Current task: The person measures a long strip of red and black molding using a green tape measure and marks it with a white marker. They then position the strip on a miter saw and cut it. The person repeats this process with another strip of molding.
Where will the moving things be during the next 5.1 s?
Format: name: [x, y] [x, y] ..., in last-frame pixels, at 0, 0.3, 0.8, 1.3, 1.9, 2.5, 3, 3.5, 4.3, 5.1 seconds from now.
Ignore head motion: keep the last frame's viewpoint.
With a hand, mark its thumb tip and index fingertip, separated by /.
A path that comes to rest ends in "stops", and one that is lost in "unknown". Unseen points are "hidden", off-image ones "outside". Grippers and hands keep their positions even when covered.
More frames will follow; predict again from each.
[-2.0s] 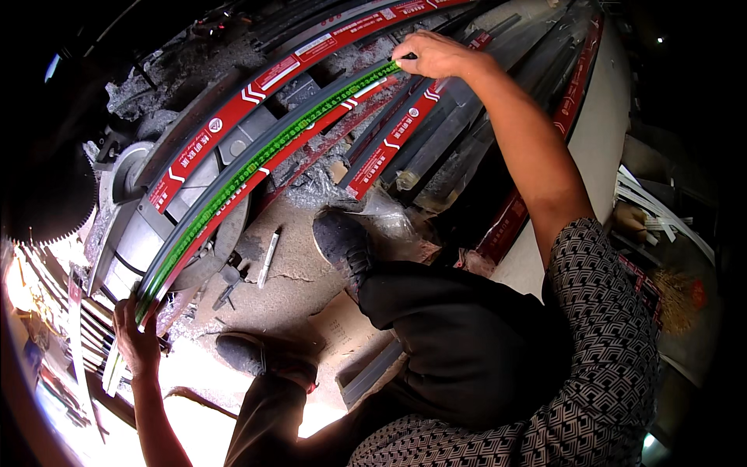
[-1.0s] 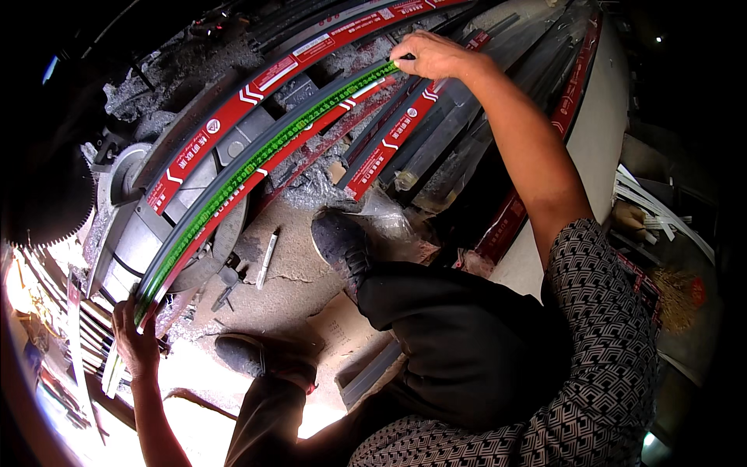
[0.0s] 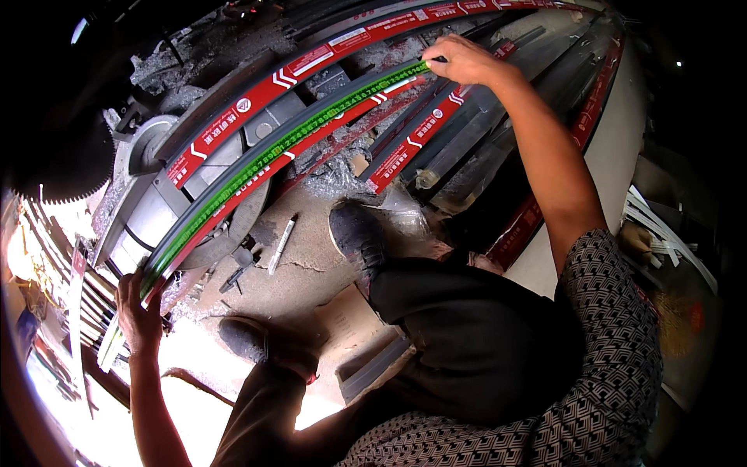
green tape measure: [274, 152] [248, 172] [229, 191] [216, 204] stops
red and black molding strip: [261, 174] [237, 195] [221, 213] [210, 224] stops

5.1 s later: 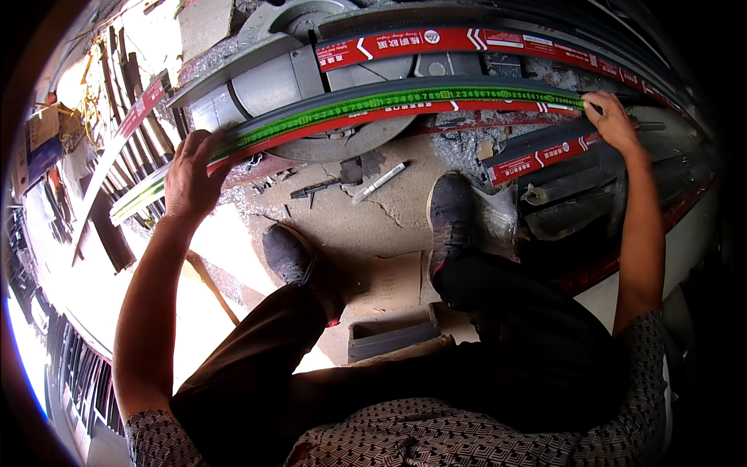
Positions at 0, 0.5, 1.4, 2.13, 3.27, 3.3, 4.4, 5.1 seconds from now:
green tape measure: [348, 107] [407, 98] [419, 94] [404, 98] [352, 107] [353, 107] [372, 103] [396, 98]
red and black molding strip: [327, 125] [370, 117] [376, 110] [367, 113] [329, 124] [330, 124] [341, 121] [361, 116]

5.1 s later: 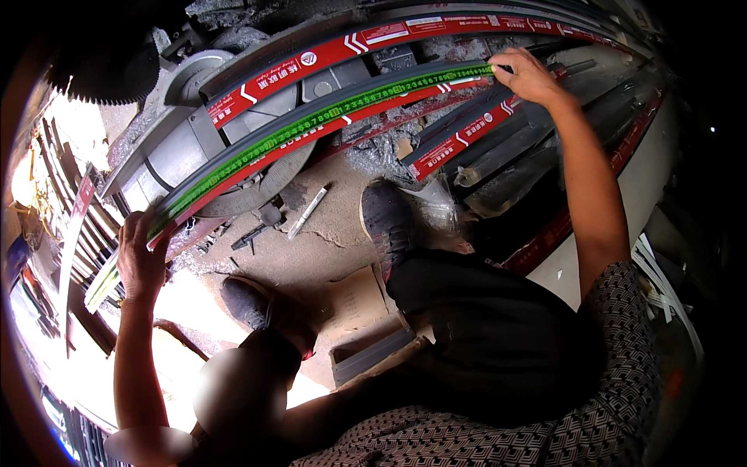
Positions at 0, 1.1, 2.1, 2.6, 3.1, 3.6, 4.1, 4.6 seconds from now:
green tape measure: [294, 128] [322, 122] [272, 177] [225, 223] [263, 276] [268, 293] [269, 285] [277, 279]
red and black molding strip: [273, 154] [284, 127] [249, 155] [203, 189] [209, 182] [235, 160] [243, 161] [253, 161]
left hand: [167, 230]/[154, 206] [164, 230]/[152, 210] [165, 237]/[149, 209] [173, 261]/[161, 241] [167, 259]/[149, 238] [148, 254]/[126, 220] [150, 258]/[134, 237] [152, 258]/[137, 248]
right hand: [496, 70]/[492, 59] [498, 75]/[496, 67] [489, 128]/[486, 121] [472, 146]/[469, 139] [428, 191]/[425, 183] [371, 221]/[369, 212] [365, 228]/[365, 216] [365, 231]/[363, 216]

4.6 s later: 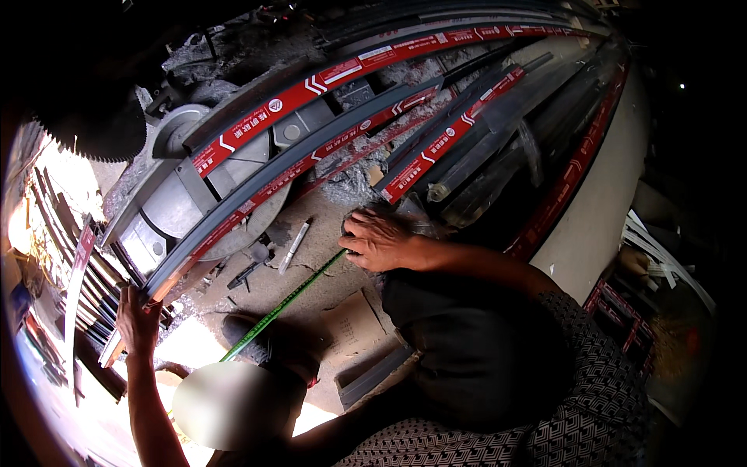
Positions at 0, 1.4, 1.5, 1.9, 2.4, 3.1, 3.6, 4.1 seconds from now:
green tape measure: [274, 313] [286, 302] stops
red and black molding strip: [239, 204] [296, 193] [305, 192] [341, 192] [370, 174] [402, 152] [419, 144] [416, 137]
left hand: [154, 302]/[140, 294] [190, 302]/[180, 299] [198, 298]/[186, 297] [229, 282]/[221, 281] [282, 256]/[265, 243] [277, 291]/[258, 286] [320, 248]/[305, 243] [344, 228]/[320, 205]
right hand: [350, 258]/[347, 245] [317, 200]/[316, 215] [317, 198]/[313, 213] [333, 168]/[326, 174] [390, 127]/[387, 128] [460, 79]/[455, 81] [419, 111]/[418, 114] [419, 109]/[425, 111]

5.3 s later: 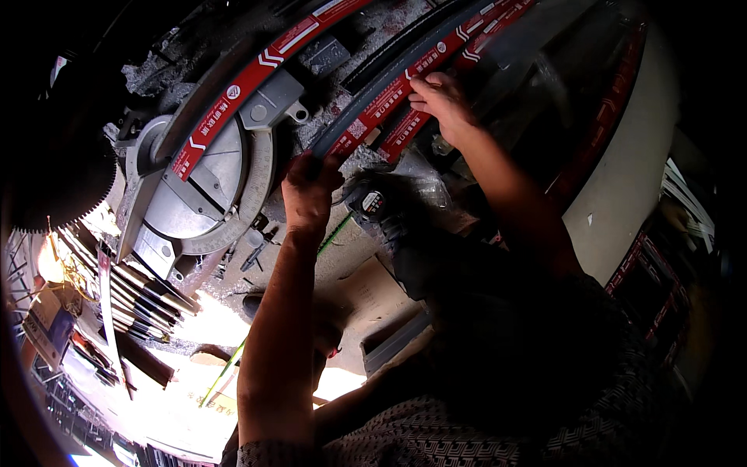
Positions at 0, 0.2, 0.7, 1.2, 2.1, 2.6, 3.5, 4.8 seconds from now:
red and black molding strip: [397, 88] [402, 79] [409, 64] stops
short red and black molding strip: [409, 126] [409, 126] [460, 72] [457, 63] [519, 65] [471, 55] [400, 138] [400, 138]
long red and black molding strip: [330, 12] [330, 12] [330, 12] [330, 12] [330, 12] [330, 12] [330, 12] [357, 31]
left hand: [338, 156]/[335, 158] [330, 151]/[331, 156] [327, 181]/[326, 179] [306, 234]/[305, 230] [318, 235]/[316, 231] [317, 243]/[314, 238] [203, 355]/[197, 347] [183, 298]/[199, 282]
right hand: [411, 79]/[419, 78] [410, 105]/[419, 94] [421, 100]/[434, 99] [416, 88]/[420, 93] [485, 97]/[481, 102] [436, 94]/[439, 100] [372, 19]/[373, 24] [361, 22]/[361, 22]

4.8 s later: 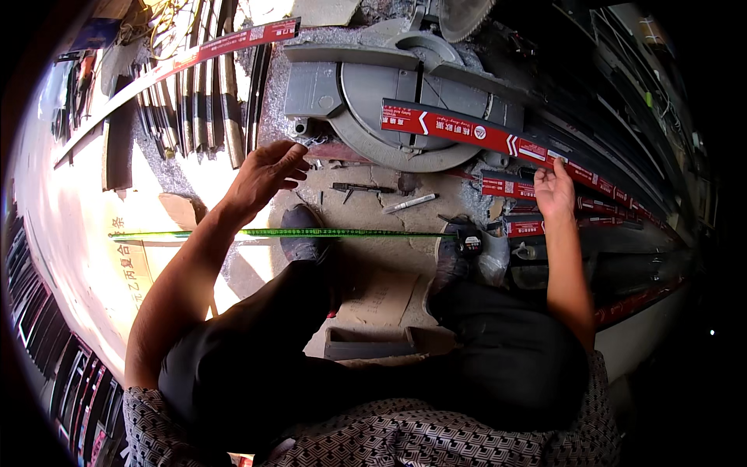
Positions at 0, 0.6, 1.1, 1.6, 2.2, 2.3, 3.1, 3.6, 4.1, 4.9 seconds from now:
long red and black molding strip: [556, 158] [535, 161] [532, 162] [529, 163] [528, 164] [527, 163] [524, 161] stops
left hand: [299, 147]/[305, 153] [335, 115]/[357, 129] [335, 118]/[356, 129] [335, 118]/[355, 132] [337, 120]/[355, 132] [336, 120]/[355, 132] [337, 122]/[356, 136] [331, 117]/[356, 133] [335, 123]/[356, 134] [333, 117]/[351, 134]
right hand: [556, 154]/[554, 152] [551, 157]/[547, 154] [558, 155]/[545, 153] [553, 153]/[540, 153] stops

